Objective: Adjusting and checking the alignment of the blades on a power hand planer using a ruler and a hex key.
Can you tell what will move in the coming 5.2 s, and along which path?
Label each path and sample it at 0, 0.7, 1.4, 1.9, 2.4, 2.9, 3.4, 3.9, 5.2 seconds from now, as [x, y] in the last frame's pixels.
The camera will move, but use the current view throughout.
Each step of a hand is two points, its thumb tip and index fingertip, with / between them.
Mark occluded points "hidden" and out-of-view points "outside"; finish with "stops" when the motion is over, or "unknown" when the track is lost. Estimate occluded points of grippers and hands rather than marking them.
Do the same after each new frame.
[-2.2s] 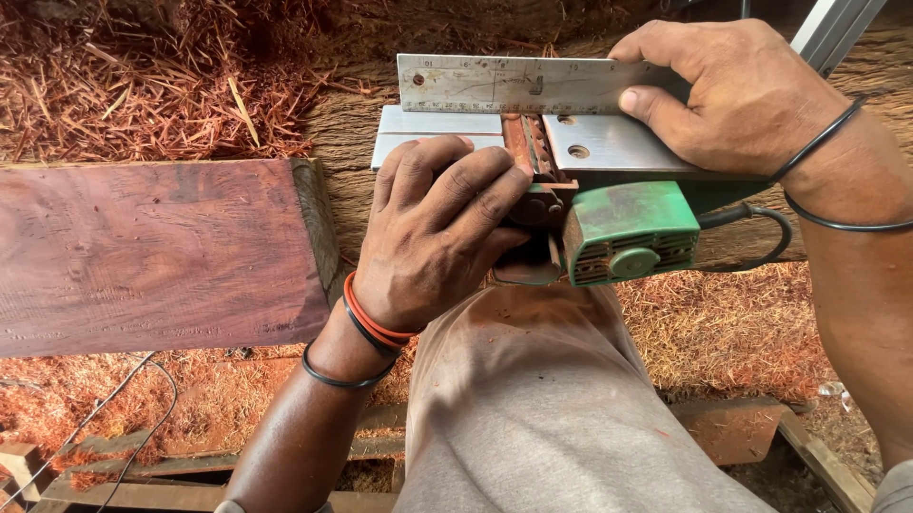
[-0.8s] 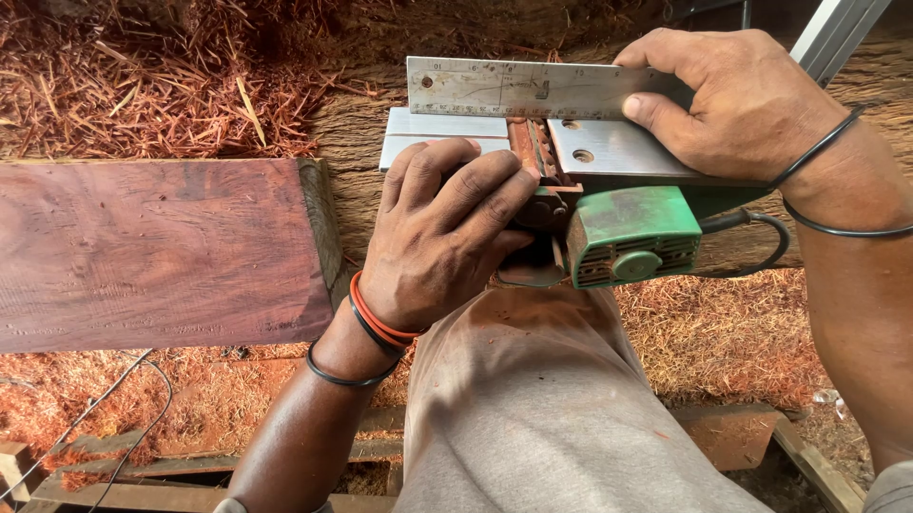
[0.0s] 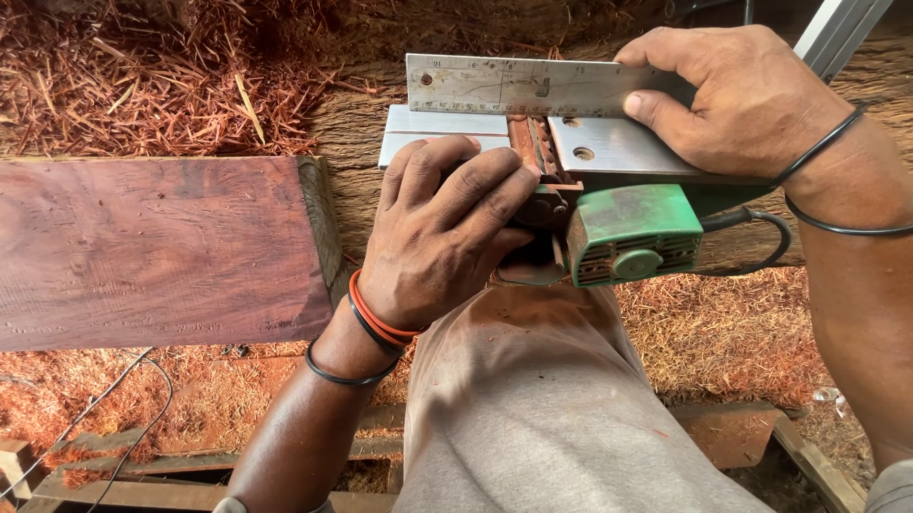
right hand: [629, 100]/[625, 62] [628, 108]/[616, 71] [636, 107]/[631, 75] [629, 106]/[623, 68] [628, 109]/[619, 71] [623, 110]/[617, 73] [624, 108]/[621, 77] [627, 109]/[623, 80] [627, 109]/[629, 77]

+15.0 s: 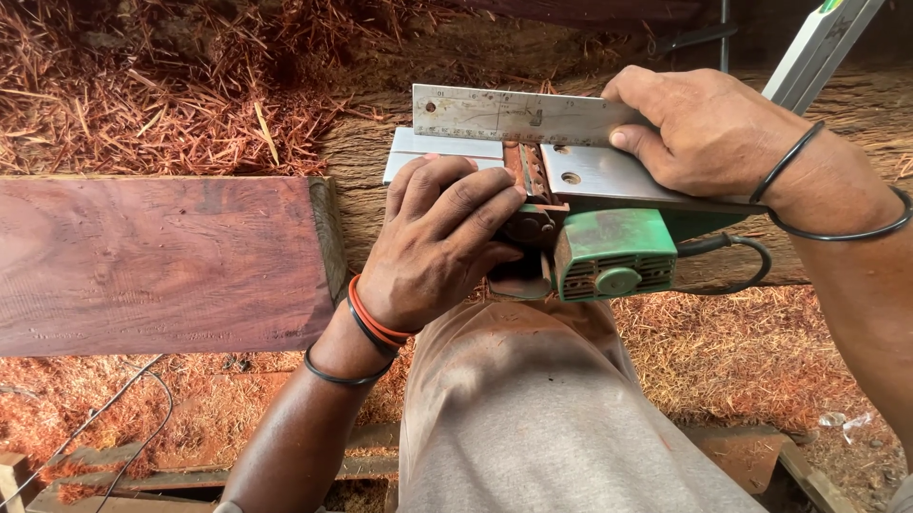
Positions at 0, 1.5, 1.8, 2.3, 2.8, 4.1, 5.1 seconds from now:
steel try square ruler with spirit level: [589, 121] [591, 121] [644, 107] [715, 129] [714, 119] [697, 155] [593, 108]
green electric hand planer: [571, 215] [571, 216] [573, 218] [578, 208] [570, 195] stops
left hand: [513, 255]/[516, 188] [514, 254]/[519, 188] [516, 257]/[519, 194] [522, 255]/[526, 199] [509, 239]/[519, 195] [511, 240]/[523, 195] [517, 238]/[518, 167]
right hand: [614, 135]/[613, 109] [613, 135]/[611, 110] [675, 131]/[661, 88] [772, 154]/[725, 102] [774, 147]/[719, 111] [778, 161]/[727, 120] [618, 122]/[611, 92]

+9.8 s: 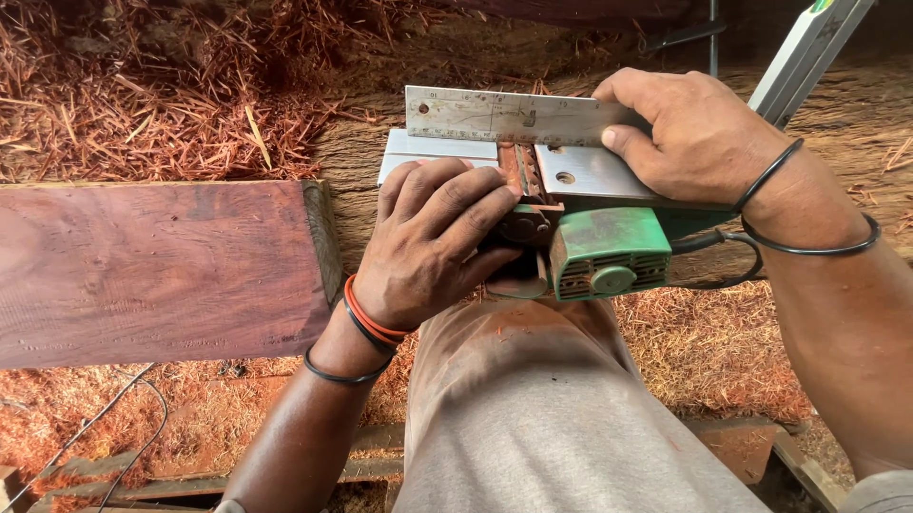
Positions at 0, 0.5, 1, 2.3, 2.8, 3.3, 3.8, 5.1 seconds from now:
steel try square ruler with spirit level: [581, 121] [582, 122] [583, 121] [581, 119] [580, 119] [579, 119] [579, 121] [598, 153]
right hand: [606, 134]/[598, 104] [607, 134]/[601, 101] [609, 134]/[603, 101] [606, 133]/[600, 98] [604, 132]/[599, 101] [603, 133]/[597, 100] [602, 133]/[594, 102] [622, 169]/[615, 130]

